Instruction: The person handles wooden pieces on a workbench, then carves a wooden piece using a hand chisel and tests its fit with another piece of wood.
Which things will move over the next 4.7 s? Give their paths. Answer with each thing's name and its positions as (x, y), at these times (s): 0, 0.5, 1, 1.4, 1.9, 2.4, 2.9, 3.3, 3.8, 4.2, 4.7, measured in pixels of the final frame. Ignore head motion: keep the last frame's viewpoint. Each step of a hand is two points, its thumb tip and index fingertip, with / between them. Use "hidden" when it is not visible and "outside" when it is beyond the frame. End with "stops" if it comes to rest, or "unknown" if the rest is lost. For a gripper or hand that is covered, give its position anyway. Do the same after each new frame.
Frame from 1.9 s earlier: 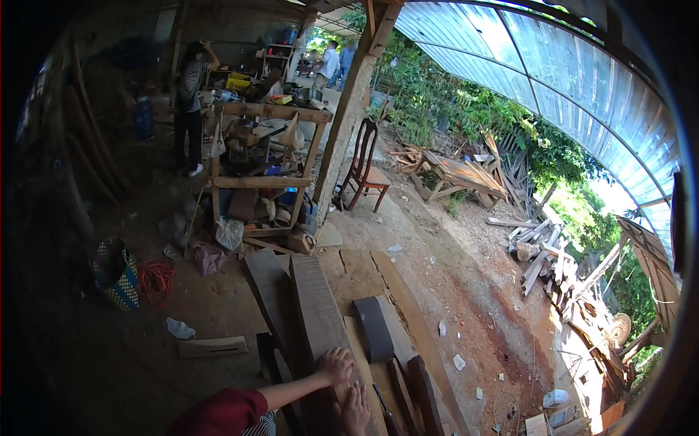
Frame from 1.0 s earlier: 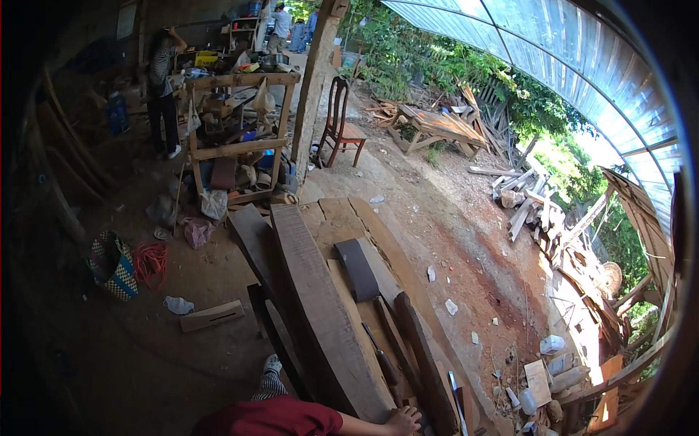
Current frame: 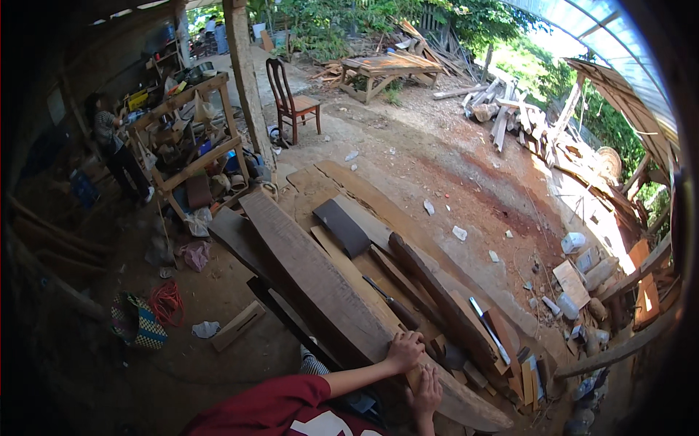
light wooden sanding block: (414, 371) (414, 373) (411, 372) (410, 370) (410, 370) (412, 371) (398, 353) (325, 288) (316, 283) (378, 343) (370, 336)
left hand: (422, 353)/(420, 351) (421, 351)/(420, 350) (419, 350)/(417, 349) (418, 349)/(417, 348) (419, 349)/(416, 348) (421, 349)/(419, 348) (405, 335)/(403, 333) (321, 269)/(322, 270) (311, 263)/(309, 252) (381, 320)/(384, 312) (373, 314)/(375, 311)
right hand: (406, 388)/(426, 371) (409, 385)/(433, 365) outside outside outside (432, 369)/(449, 351) (386, 366)/(408, 344) (320, 298)/(328, 277) (312, 293)/(318, 272) (370, 356)/(384, 335) (362, 344)/(377, 328)

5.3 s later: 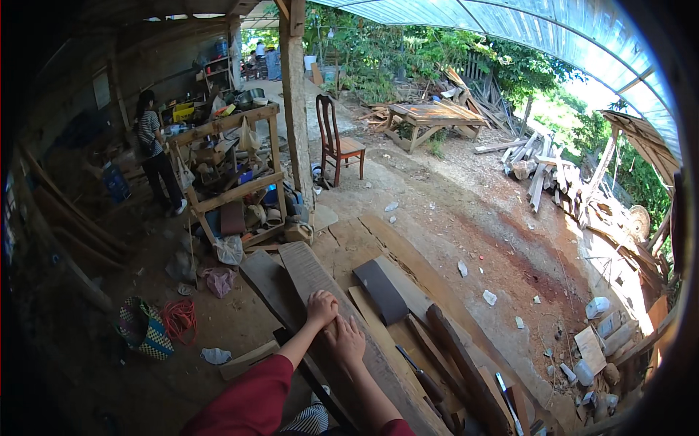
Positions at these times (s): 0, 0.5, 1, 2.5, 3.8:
light wooden sanding block: (332, 325) outside (430, 429) (391, 375) (347, 344)
left hand: (335, 304)/(336, 306) (448, 422)/(446, 419) (440, 410)/(438, 408) (390, 351)/(387, 351) (346, 322)/(345, 322)
right hand: (327, 335)/(340, 318) outside/(447, 433) outside/(439, 421) unknown

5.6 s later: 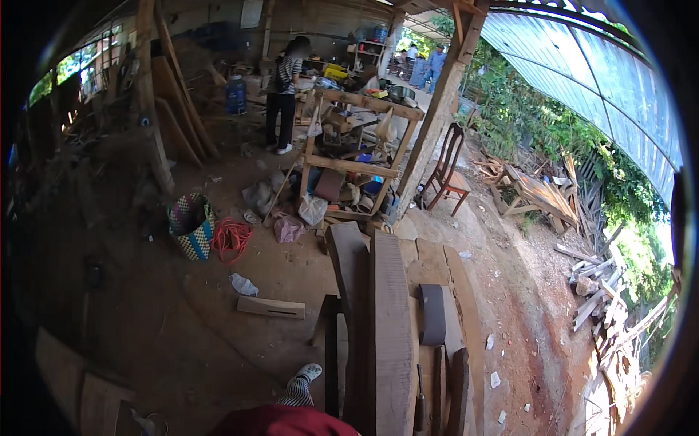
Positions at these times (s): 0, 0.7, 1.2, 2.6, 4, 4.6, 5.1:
light wooden sanding block: hidden (410, 346) (406, 406) (400, 343) (385, 333) (388, 433) (391, 328)
left hand: outside (425, 335)/(424, 330) (418, 394)/(417, 391) (410, 331)/(408, 327) (393, 315)/(392, 317) (408, 421)/(408, 420) (403, 315)/(407, 311)
right hand: outside (389, 364)/(415, 351) (386, 421)/(412, 409) (389, 357)/(411, 345) (377, 347)/(396, 336) outside (377, 339)/(399, 332)

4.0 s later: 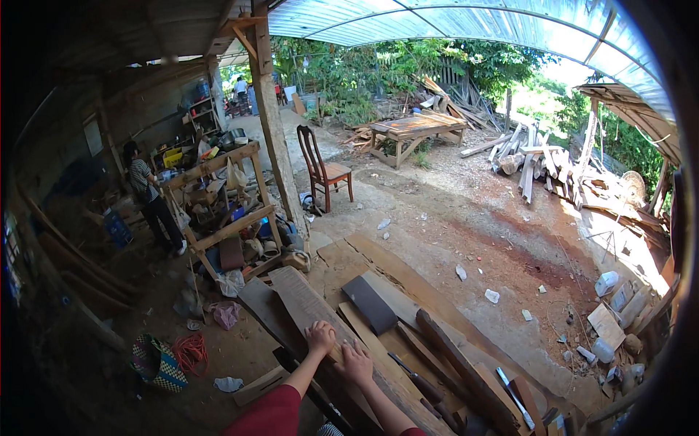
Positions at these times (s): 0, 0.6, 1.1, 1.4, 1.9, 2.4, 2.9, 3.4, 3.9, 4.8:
light wooden sanding block: (335, 351) (406, 426) (335, 344) (333, 336) (374, 394) (386, 398) (349, 356) (426, 433) (334, 346) (436, 427)
left hand: (331, 332)/(333, 333) (414, 406)/(414, 404) (337, 326)/(339, 321) (296, 396)/(239, 387) (413, 382)/(422, 366) (404, 388)/(413, 376) (362, 344)/(365, 338) (446, 427)/(445, 423) (346, 336)/(347, 333) (453, 431)/(455, 424)
right hand: (336, 367)/(344, 347) outside/(417, 423) (331, 361)/(343, 343) (329, 352)/(343, 335) (374, 415)/(388, 397) (381, 418)/(399, 400) (353, 377)/(366, 357) outside/(442, 427) (334, 359)/(349, 337) outside/(444, 426)

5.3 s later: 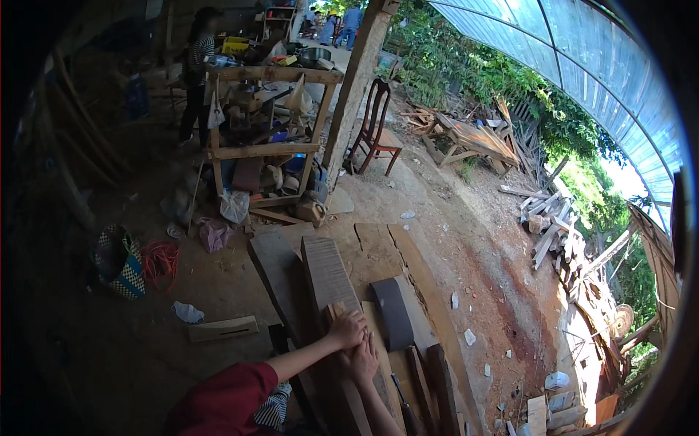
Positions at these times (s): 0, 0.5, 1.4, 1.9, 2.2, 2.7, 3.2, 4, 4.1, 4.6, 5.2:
light wooden sanding block: (345, 336) (360, 383) (375, 409) (342, 308) (344, 337) outside outside (357, 305) (356, 298) (357, 366) outside
left hand: (363, 332)/(364, 327) (384, 382)/(383, 375) (394, 408)/(394, 404) (356, 306)/(359, 306) (357, 333)/(358, 335) outside outside (369, 296)/(366, 287) (372, 286)/(367, 277) (367, 353)/(359, 348) outside
right hand: (340, 352)/(364, 334) (355, 400)/(378, 386) (369, 424)/(392, 410) (335, 327)/(357, 314) (338, 357)/(360, 345) outside outside (347, 312)/(365, 296) (345, 311)/(364, 298) (356, 380)/(369, 369) outside

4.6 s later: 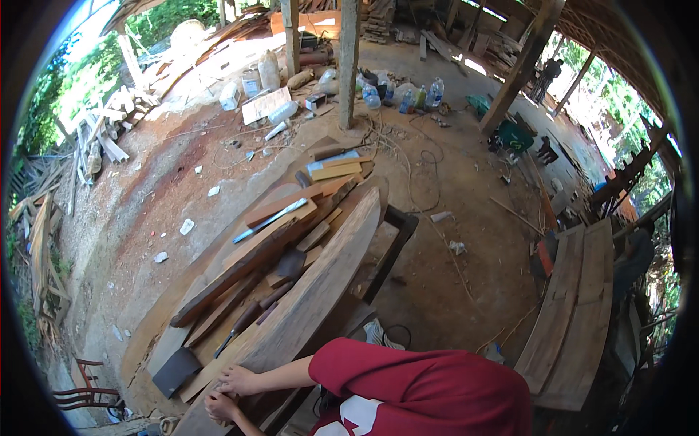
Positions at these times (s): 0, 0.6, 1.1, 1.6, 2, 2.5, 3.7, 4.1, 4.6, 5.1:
light wooden sanding block: (226, 397) (313, 285) (285, 318) (210, 413) (203, 418) (235, 386) (243, 376) (214, 425) (212, 417) (211, 363)
left hand: (212, 394)/(214, 398) (305, 273)/(303, 279) (279, 309)/(277, 303) (200, 408)/(200, 405) (192, 414)/(194, 412) (220, 380)/(221, 380) (246, 370)/(241, 370) (205, 425)/(207, 426) (201, 421)/(203, 421) (195, 348)/(203, 359)
right hand: (237, 395)/(220, 390) (329, 292)/(317, 272) (307, 322)/(287, 306) (225, 411)/(202, 405) (208, 414)/(192, 411) (249, 383)/(227, 374) (269, 371)/(242, 365) (224, 420)/(206, 412) (311, 270)/(320, 253) (307, 274)/(316, 257)

